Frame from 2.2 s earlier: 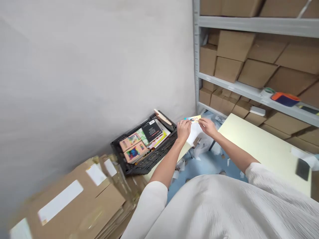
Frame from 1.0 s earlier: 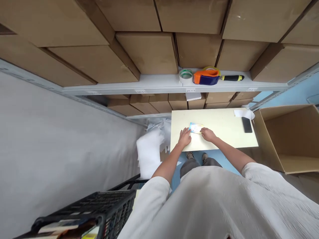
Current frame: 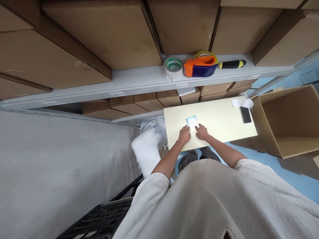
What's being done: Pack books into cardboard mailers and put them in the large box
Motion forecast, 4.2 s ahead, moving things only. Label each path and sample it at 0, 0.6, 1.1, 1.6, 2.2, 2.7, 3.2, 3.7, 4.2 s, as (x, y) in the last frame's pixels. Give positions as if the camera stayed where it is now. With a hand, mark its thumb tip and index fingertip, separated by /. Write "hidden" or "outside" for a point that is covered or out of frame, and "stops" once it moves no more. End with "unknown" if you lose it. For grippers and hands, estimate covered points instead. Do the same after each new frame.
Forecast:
small blue and yellow picture book: (192, 123) (193, 123) (194, 124) (194, 123) (189, 123) (184, 123) (174, 117) (171, 116) (170, 114)
left hand: (189, 134)/(190, 127) (190, 133)/(192, 126) (187, 128)/(188, 123) (192, 133)/(193, 127) (189, 129)/(189, 125) (183, 138)/(186, 131) (175, 134)/(175, 124) (174, 132)/(173, 121) (186, 130)/(188, 122)
right hand: (197, 134)/(194, 127) (195, 129)/(196, 123) (197, 127)/(195, 125) (199, 129)/(198, 126) (192, 125)/(190, 128) (189, 138)/(187, 131) (180, 131)/(176, 124) (179, 127)/(175, 121) (229, 87)/(227, 79)

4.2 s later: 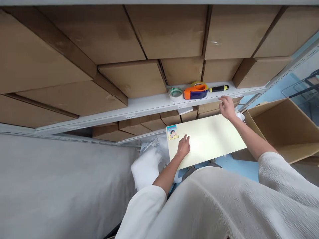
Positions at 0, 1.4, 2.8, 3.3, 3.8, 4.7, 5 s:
black and yellow utility knife: (219, 88) (235, 128) stops
orange and blue tape dispenser: (196, 92) (196, 92) (196, 92) (195, 92) (208, 96) (230, 134) (231, 134)
left hand: (188, 144)/(189, 137) (215, 144)/(215, 137) (198, 144)/(198, 138) (192, 145)/(193, 139) (195, 144)/(197, 138) (205, 149)/(207, 144) (206, 148)/(208, 143)
right hand: (220, 104)/(217, 98) (237, 132)/(236, 130) (211, 100)/(206, 94) (199, 94)/(197, 88) (212, 103)/(209, 97) (229, 139)/(229, 136) (228, 139)/(229, 138)

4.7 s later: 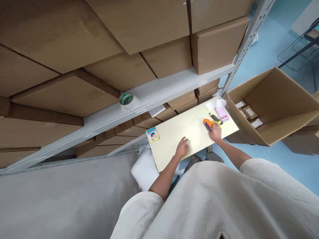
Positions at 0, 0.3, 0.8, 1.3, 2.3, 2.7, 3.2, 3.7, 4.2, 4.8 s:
thin white foam wrapping sheet: hidden hidden hidden hidden hidden hidden (156, 158) (152, 161) (134, 173) (134, 177)
left hand: (186, 146)/(189, 140) (187, 145)/(189, 139) (181, 139)/(182, 134) (167, 159)/(165, 153) (144, 190)/(140, 186) (145, 176)/(142, 174) (154, 167)/(151, 165) (153, 169)/(151, 167) (135, 180)/(131, 177) (122, 177)/(125, 173)
right hand: (210, 130)/(210, 127) (210, 131)/(211, 129) (206, 123)/(206, 122) (180, 134)/(179, 134) (142, 167)/(142, 167) (144, 155)/(145, 156) (151, 153)/(152, 151) (144, 159)/(144, 158) (127, 174)/(122, 174) (126, 169)/(120, 164)

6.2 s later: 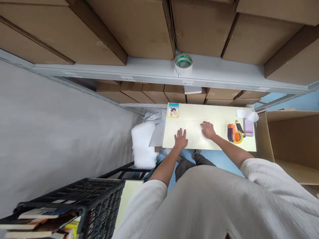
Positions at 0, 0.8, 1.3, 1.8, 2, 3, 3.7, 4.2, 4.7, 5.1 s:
small blue and yellow picture book: (173, 110) (173, 110) (172, 111) (174, 112) (174, 112) (203, 128) (200, 131) stops
left hand: (186, 139)/(185, 129) (181, 138)/(181, 127) (174, 138)/(176, 128) (175, 138)/(177, 128) (175, 138)/(176, 128) (174, 137)/(177, 128) (197, 145)/(202, 138) stops
right hand: (203, 130)/(201, 124) (200, 136)/(200, 132) (175, 117)/(178, 115) (177, 117)/(181, 116) (177, 117)/(181, 114) (206, 131)/(208, 132) (211, 138)/(214, 134) (211, 136)/(214, 133) (212, 137)/(212, 133) (209, 136)/(209, 132)

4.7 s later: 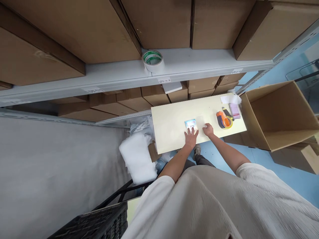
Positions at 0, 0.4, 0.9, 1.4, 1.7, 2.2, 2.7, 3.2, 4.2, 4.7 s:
small blue and yellow picture book: (191, 126) (191, 127) (189, 125) (189, 125) (189, 126) (186, 125) (182, 125) (176, 127) (183, 126) (193, 120)
thin white foam wrapping sheet: (179, 132) (179, 132) (175, 132) (174, 131) (174, 132) (173, 132) (169, 132) (162, 132) (168, 132) (174, 128)
left hand: (195, 140)/(198, 130) (194, 141)/(196, 131) (187, 139)/(188, 129) (186, 140)/(190, 131) (187, 139)/(189, 131) (189, 133)/(190, 129) (185, 133)/(186, 132) (175, 136)/(176, 132) (183, 137)/(184, 130) (194, 132)/(195, 127)
right hand: (204, 128)/(204, 125) (201, 129)/(200, 125) (192, 132)/(189, 128) (195, 131)/(192, 128) (196, 130)/(196, 128) (192, 130)/(193, 129) (186, 125)/(187, 131) (179, 131)/(180, 134) (188, 130)/(187, 128) (198, 125)/(197, 124)

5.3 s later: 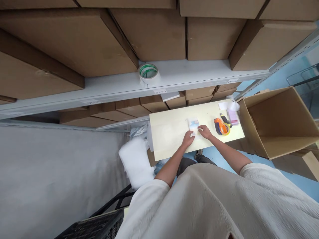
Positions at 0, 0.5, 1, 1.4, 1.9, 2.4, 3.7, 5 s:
black and yellow utility knife: (225, 120) (225, 120) (223, 119) (222, 117) (213, 112) (194, 130) (185, 128) (183, 133)
thin white foam wrapping sheet: (174, 133) (175, 134) (178, 134) (178, 134) (177, 134) (171, 134) (166, 133) (166, 136)
left hand: (193, 137)/(194, 132) (197, 136)/(198, 132) (197, 138)/(198, 134) (196, 138)/(198, 134) (193, 138)/(195, 134) (178, 142)/(180, 137) (179, 134)/(181, 128) (175, 135)/(179, 126)
right hand: (199, 130)/(197, 128) (226, 121)/(226, 121) (223, 120)/(226, 120) (223, 120)/(224, 118) (213, 110)/(212, 110) (193, 132)/(191, 129) (186, 131)/(186, 130) (183, 137)/(185, 136)

